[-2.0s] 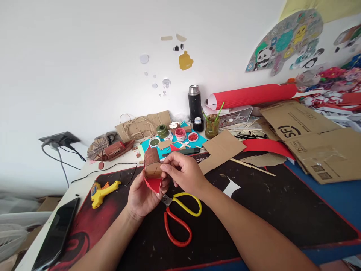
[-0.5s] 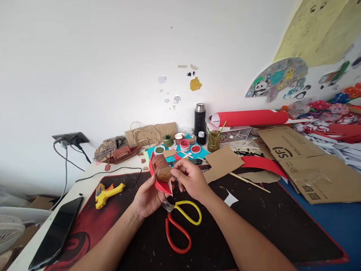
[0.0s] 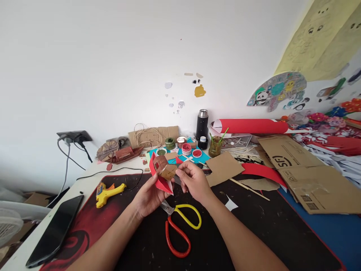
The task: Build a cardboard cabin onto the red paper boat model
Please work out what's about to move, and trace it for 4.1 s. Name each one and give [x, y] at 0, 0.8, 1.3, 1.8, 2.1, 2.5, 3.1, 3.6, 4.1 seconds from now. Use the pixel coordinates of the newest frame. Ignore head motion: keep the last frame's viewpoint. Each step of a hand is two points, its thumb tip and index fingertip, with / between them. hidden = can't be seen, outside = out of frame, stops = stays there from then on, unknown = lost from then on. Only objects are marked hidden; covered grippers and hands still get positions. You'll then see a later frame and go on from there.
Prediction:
red paper boat model: [161, 172] [152, 172] [141, 157] stops
small cardboard piece: [169, 172] [172, 174] [175, 168] [172, 172] [172, 172] [169, 175] [162, 176] stops
left hand: [159, 174]/[168, 172] [168, 184]/[166, 177] [151, 165]/[142, 158] [148, 163]/[139, 156] [143, 160]/[133, 150] [160, 170]/[162, 165] [162, 173]/[163, 174] stops
right hand: [176, 169]/[180, 174] [175, 168]/[177, 178] [177, 167]/[181, 174] [175, 171]/[178, 176] [175, 171]/[178, 176] [174, 175]/[175, 179] [180, 175]/[179, 177] [209, 191]/[202, 177] [205, 188]/[200, 176]

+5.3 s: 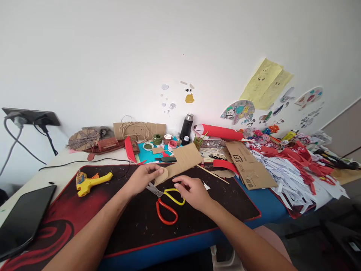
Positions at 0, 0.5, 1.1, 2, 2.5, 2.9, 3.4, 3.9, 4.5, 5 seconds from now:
small cardboard piece: [161, 175] [165, 170] [165, 166] [167, 167] [168, 167] [167, 168] [167, 168] [166, 169] [161, 166] [162, 166]
L-shaped cardboard sheet: [184, 160] [183, 146] [167, 139] [172, 137] [172, 137] [170, 136] [169, 136] [166, 136] [157, 135] [158, 136]
left hand: [166, 170]/[163, 175] [166, 166]/[164, 160] [168, 163]/[165, 167] [170, 164]/[166, 168] [170, 166]/[167, 169] [171, 168]/[167, 167] [171, 167]/[166, 168] [169, 167]/[162, 167] [167, 165]/[161, 164] [167, 166]/[162, 164]
right hand: [175, 185]/[172, 182] [176, 161]/[178, 172] [171, 159]/[169, 167] [170, 163]/[168, 167] [170, 163]/[169, 167] [170, 163]/[168, 166] [170, 163]/[167, 166] [168, 165]/[167, 168] [165, 169]/[164, 171] [165, 169]/[166, 171]

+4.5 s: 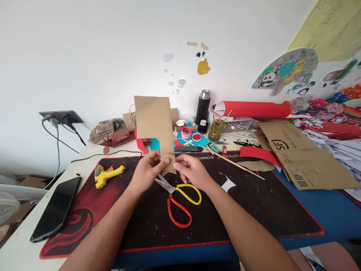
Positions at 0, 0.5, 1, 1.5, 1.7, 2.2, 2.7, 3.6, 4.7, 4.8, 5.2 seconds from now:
small cardboard piece: [168, 160] [169, 161] [169, 161] [169, 161] [170, 161] [170, 165] [169, 164] [146, 147] [138, 146] [138, 145] [143, 143]
L-shaped cardboard sheet: [156, 123] [157, 125] [154, 126] [155, 126] [154, 125] [147, 127] [141, 128] [103, 141] [93, 148] [93, 147] [99, 144]
scissors with red and yellow handles: [174, 195] [174, 195] [174, 195] [174, 195] [174, 195] [174, 195] [174, 195] [173, 194] [181, 195] [180, 195] [181, 190]
left hand: [173, 161]/[169, 158] [174, 161]/[170, 158] [175, 162]/[168, 159] [174, 162]/[168, 159] [174, 162]/[168, 160] [174, 168]/[174, 163] [172, 166]/[170, 164] [143, 145]/[142, 150] [135, 144]/[135, 152] [135, 145]/[135, 151] [140, 141]/[139, 147]
right hand: [173, 164]/[174, 165] [173, 164]/[175, 165] [173, 163]/[176, 164] [173, 164]/[176, 165] [173, 163]/[175, 164] [172, 165]/[175, 167] [172, 164]/[174, 166] [181, 205]/[180, 184] [183, 204]/[182, 196] [181, 205]/[183, 196] [177, 199]/[178, 185]

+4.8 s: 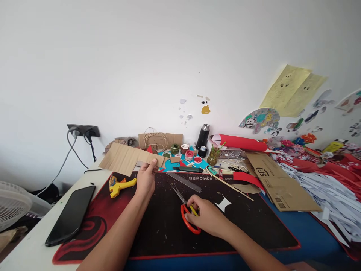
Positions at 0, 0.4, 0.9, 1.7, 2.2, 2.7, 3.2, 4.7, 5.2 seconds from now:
small cardboard piece: [157, 160] [163, 159] [170, 150] [172, 153] [175, 155] [177, 155] [178, 155] [169, 150] [190, 162]
L-shaped cardboard sheet: [126, 158] [132, 156] [143, 154] [145, 158] [146, 159] [150, 163] [153, 165] [139, 159] [167, 150]
scissors with red and yellow handles: [187, 207] [189, 202] [189, 174] [184, 178] [183, 179] [185, 179] [184, 180] [189, 177] [204, 168]
left hand: [157, 159]/[153, 165] [163, 156]/[158, 162] [169, 148]/[165, 154] [172, 150]/[168, 157] [175, 152]/[171, 160] [177, 153]/[173, 161] [178, 154]/[175, 162] [169, 148]/[165, 154] [191, 160]/[185, 164]
right hand: [188, 216]/[189, 209] [187, 207]/[185, 198] [187, 172]/[182, 175] [175, 177]/[177, 177] [174, 178]/[176, 178] [174, 177]/[176, 175] [176, 181]/[176, 174] [182, 173]/[180, 176] [198, 164]/[196, 169]

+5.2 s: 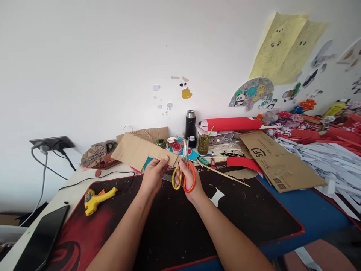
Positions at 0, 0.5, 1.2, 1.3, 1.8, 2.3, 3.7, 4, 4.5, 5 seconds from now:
small cardboard piece: [170, 160] [176, 163] [175, 165] [172, 167] [164, 177] [163, 174] stops
L-shaped cardboard sheet: [138, 151] [148, 154] [141, 166] [140, 164] [129, 201] [128, 202] [129, 202] [131, 202] [131, 204] [127, 204]
scissors with red and yellow handles: [185, 166] [186, 167] [187, 167] [184, 169] [177, 177] [179, 175] [175, 177] stops
left hand: [170, 157]/[166, 162] [174, 160]/[173, 165] [168, 195]/[169, 181] [156, 178]/[154, 164] [168, 176]/[156, 181] [166, 170]/[152, 177] [165, 168]/[156, 176] [167, 170]/[158, 177] [166, 170]/[156, 178] [163, 171]/[155, 177]
right hand: [179, 161]/[180, 166] [179, 163]/[181, 167] [179, 163]/[184, 173] [177, 166]/[180, 173] [169, 173]/[174, 177] [171, 171]/[172, 172] [167, 174]/[171, 179] [166, 176]/[172, 181] [166, 176]/[173, 181] [165, 175]/[170, 181]

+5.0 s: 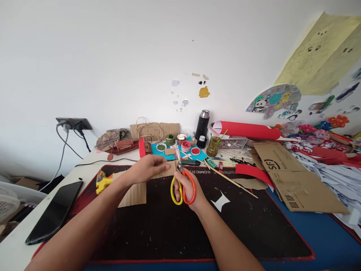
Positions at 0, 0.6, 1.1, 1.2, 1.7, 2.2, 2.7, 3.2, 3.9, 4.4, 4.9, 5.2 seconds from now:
small cardboard piece: [171, 168] [150, 149] [158, 154] [161, 156] [163, 158] [164, 159] stops
L-shaped cardboard sheet: [135, 191] [113, 181] [122, 184] [125, 184] [128, 185] [129, 186] [130, 186] [129, 188] stops
scissors with red and yellow handles: [181, 175] [173, 182] [173, 183] [174, 183] [175, 183] [175, 183] [175, 183] [174, 185] [174, 186] [174, 188] stops
left hand: [172, 166]/[163, 171] [153, 147]/[144, 156] [160, 152]/[150, 158] [163, 155]/[152, 160] [165, 156]/[154, 162] [166, 157]/[153, 162] [167, 157]/[155, 163] [167, 159]/[155, 164] stops
right hand: [174, 171]/[177, 177] [175, 177]/[161, 176] [167, 178]/[164, 181] [167, 178]/[164, 181] [168, 177]/[166, 183] [166, 177]/[166, 185] [166, 177]/[169, 187] [165, 180]/[168, 187] [165, 180]/[168, 189] stops

